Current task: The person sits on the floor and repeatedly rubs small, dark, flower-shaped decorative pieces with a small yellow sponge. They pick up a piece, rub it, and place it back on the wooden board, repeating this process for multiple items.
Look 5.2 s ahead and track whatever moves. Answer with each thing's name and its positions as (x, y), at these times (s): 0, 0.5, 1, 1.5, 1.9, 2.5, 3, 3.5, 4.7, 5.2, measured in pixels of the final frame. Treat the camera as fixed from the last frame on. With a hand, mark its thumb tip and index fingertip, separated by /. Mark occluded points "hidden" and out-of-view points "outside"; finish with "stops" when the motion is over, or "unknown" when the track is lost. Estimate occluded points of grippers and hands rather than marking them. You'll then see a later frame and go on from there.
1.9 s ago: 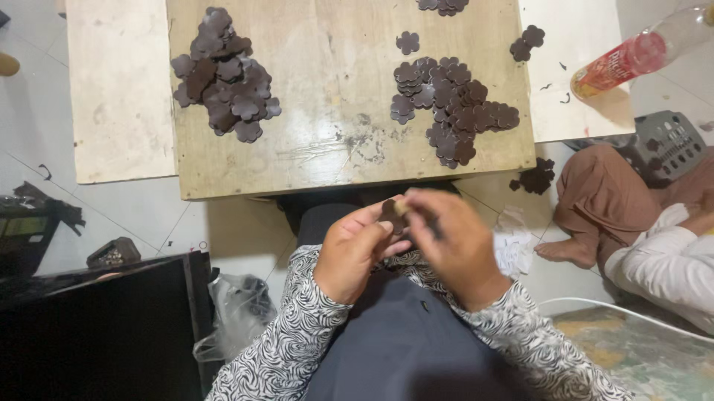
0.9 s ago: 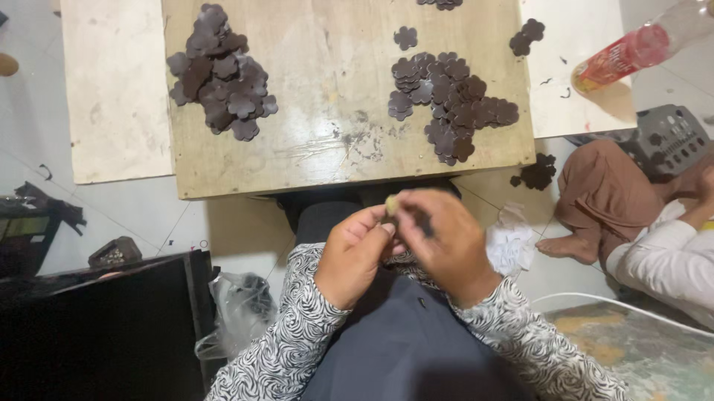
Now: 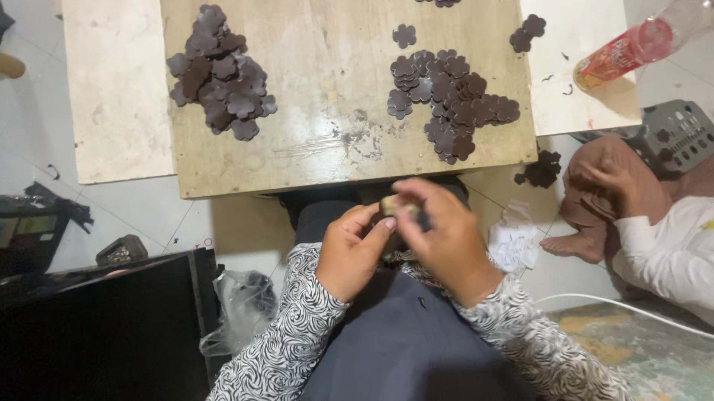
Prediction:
small yellow sponge: (389, 206) (384, 221) (420, 201) (428, 201) (420, 202) (427, 200) (390, 186) (396, 184) (390, 208) (414, 180)
dark brown flower-shaped piece: (385, 214) (383, 206) (331, 174) (275, 130) (230, 94) stops
dark brown flower-shaped piece: (399, 104) (399, 104) (399, 104) (399, 104) (399, 104) (385, 137) hidden hidden (395, 190) (398, 199)
left hand: (387, 225)/(394, 207) (369, 209)/(387, 212) (329, 169)/(341, 166) (306, 138)/(263, 119) (388, 119)/(363, 97) (373, 137)/(367, 123) (391, 193)/(401, 180) (389, 199)/(399, 179) (381, 199)/(375, 163) (384, 205)/(393, 185)
right hand: (399, 210)/(404, 185) (394, 230)/(392, 211) (426, 204)/(432, 182) (436, 193)/(439, 177) (428, 194)/(431, 181) (432, 194)/(438, 181) (405, 199)/(404, 177) (407, 193)/(414, 171) (400, 222)/(407, 203) (420, 187)/(429, 166)

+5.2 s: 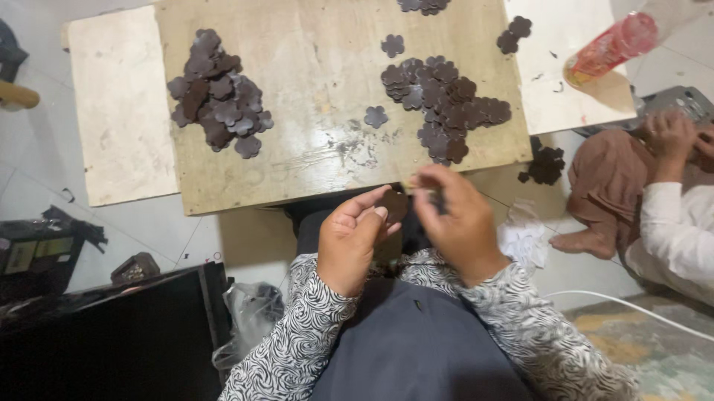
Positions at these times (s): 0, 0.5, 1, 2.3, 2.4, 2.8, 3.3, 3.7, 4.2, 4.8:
small yellow sponge: (409, 185) (391, 215) (418, 212) (397, 198) (413, 190) (419, 192) (420, 195) (401, 207) (380, 219) (415, 198)
dark brown flower-shaped piece: (393, 205) (387, 196) (392, 209) (401, 214) (406, 212) (397, 206) (389, 200) (395, 211) stops
left hand: (382, 210)/(390, 191) (377, 203)/(383, 183) (394, 217)/(387, 190) (392, 221)/(390, 187) (391, 218)/(386, 182) (382, 214)/(375, 181) (378, 206)/(367, 172) (386, 217)/(376, 178) (396, 230)/(370, 174) (383, 222)/(364, 179)
right hand: (416, 192)/(423, 171) (400, 230)/(405, 214) (414, 215)/(421, 188) (409, 198)/(417, 175) (419, 188)/(431, 165) (432, 193)/(438, 174) (429, 201)/(437, 187) (413, 215)/(422, 203) (398, 221)/(397, 209) (426, 202)/(427, 186)

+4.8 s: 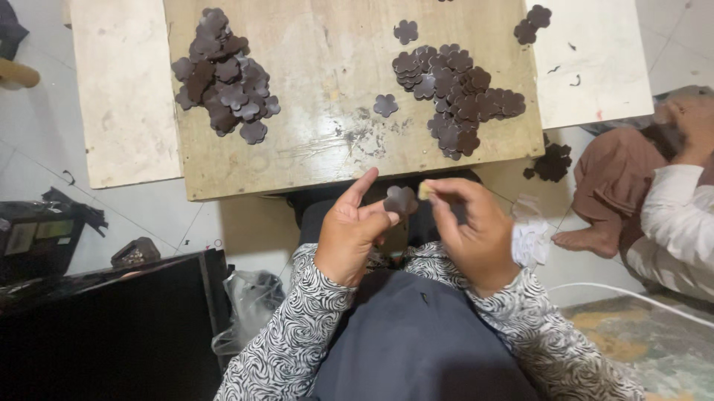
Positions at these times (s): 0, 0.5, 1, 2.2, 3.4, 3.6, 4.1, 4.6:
small yellow sponge: (424, 190) (426, 212) (416, 208) hidden (394, 203) (401, 200) (417, 192) (414, 196)
dark brown flower-shaped piece: (400, 200) (397, 201) (394, 201) hidden (392, 191) (385, 197) stops
left hand: (390, 214)/(371, 170) (388, 211)/(359, 156) (381, 199)/(385, 169) (390, 207)/(374, 162) (380, 200)/(363, 163) (373, 199)/(355, 162) (374, 201)/(356, 164) (378, 202)/(364, 168)
right hand: (434, 195)/(437, 178) (416, 217)/(423, 196) (420, 215)/(422, 202) (411, 207)/(411, 192) (404, 221)/(401, 207) (416, 207)/(415, 192) (419, 204)/(426, 189) (420, 208)/(435, 200)

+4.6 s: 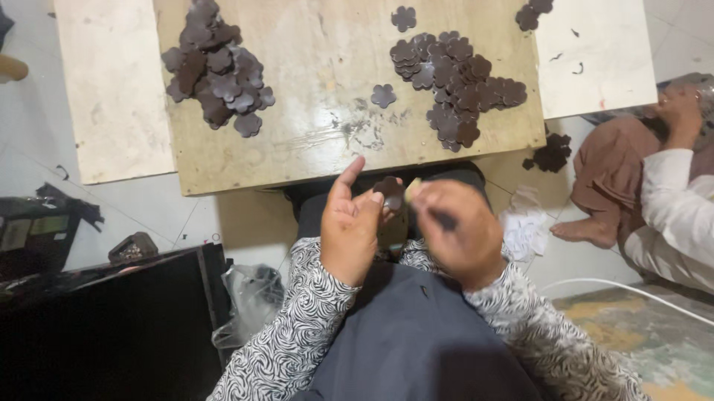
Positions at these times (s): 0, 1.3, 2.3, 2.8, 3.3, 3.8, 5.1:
small yellow sponge: (413, 189) hidden (399, 197) (381, 202) (406, 189) (425, 182) (418, 179)
dark brown flower-shaped piece: (388, 193) hidden hidden hidden (400, 203) stops
left hand: (376, 196)/(362, 161) (391, 204)/(405, 192) (395, 214)/(406, 202) (380, 214)/(394, 203) (393, 208)/(404, 194) (390, 206)/(399, 183) (385, 203)/(397, 184)
right hand: (418, 202)/(434, 194) (399, 207)/(397, 195) (405, 200)/(411, 181) (388, 204)/(393, 187) (413, 191)/(421, 177) (423, 185)/(435, 166) (425, 184)/(430, 166)

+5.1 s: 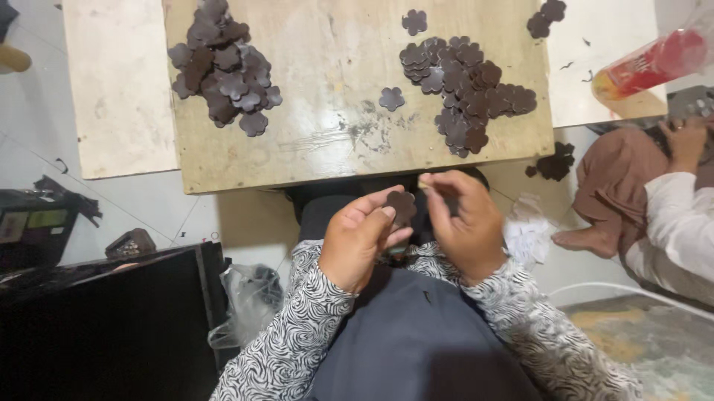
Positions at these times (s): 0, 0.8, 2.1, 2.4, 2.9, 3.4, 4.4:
small yellow sponge: (424, 184) (422, 200) (411, 184) (391, 207) (397, 193) (427, 175) (403, 207)
dark brown flower-shaped piece: (399, 207) (399, 200) (405, 209) (404, 212) (402, 218) (401, 217) (390, 192)
left hand: (389, 207)/(401, 188) (397, 214)/(389, 179) (396, 214)/(407, 203) (401, 219)/(412, 210) (396, 220)/(409, 205) (387, 216)/(402, 201) (378, 198)/(390, 184)
right hand: (430, 189)/(437, 171) (416, 203)/(422, 187) (422, 192)/(426, 176) (408, 211)/(403, 201) (417, 201)/(412, 185) (431, 178)/(445, 164) (411, 218)/(423, 210)

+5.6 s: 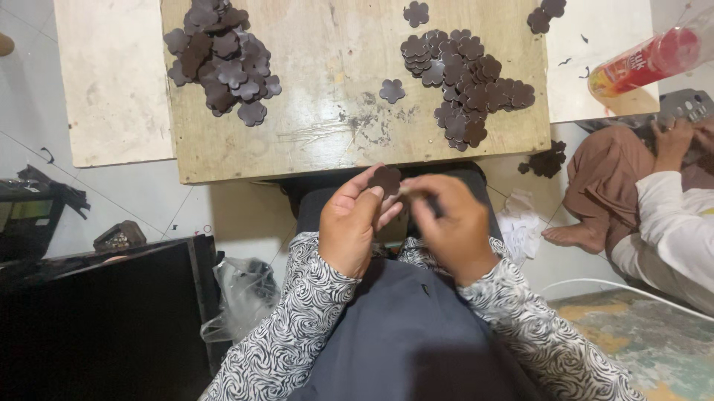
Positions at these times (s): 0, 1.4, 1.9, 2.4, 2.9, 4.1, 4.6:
small yellow sponge: (404, 189) (391, 185) (412, 192) (431, 187) (425, 206) (407, 179) (388, 194)
dark brown flower-shaped piece: (385, 182) hidden (403, 209) (401, 205) (406, 198) (400, 209) (385, 186)
left hand: (376, 190)/(383, 168) (389, 201)/(402, 187) (393, 211)/(407, 200) (393, 212)/(402, 198) (407, 215)/(401, 177) (393, 214)/(410, 193) (375, 193)/(402, 185)
right hand: (415, 195)/(413, 181) (410, 213)/(406, 199) (424, 209)/(425, 192) (441, 188)/(450, 169) (423, 201)/(433, 186) (419, 183)/(421, 171) (386, 231)/(392, 209)

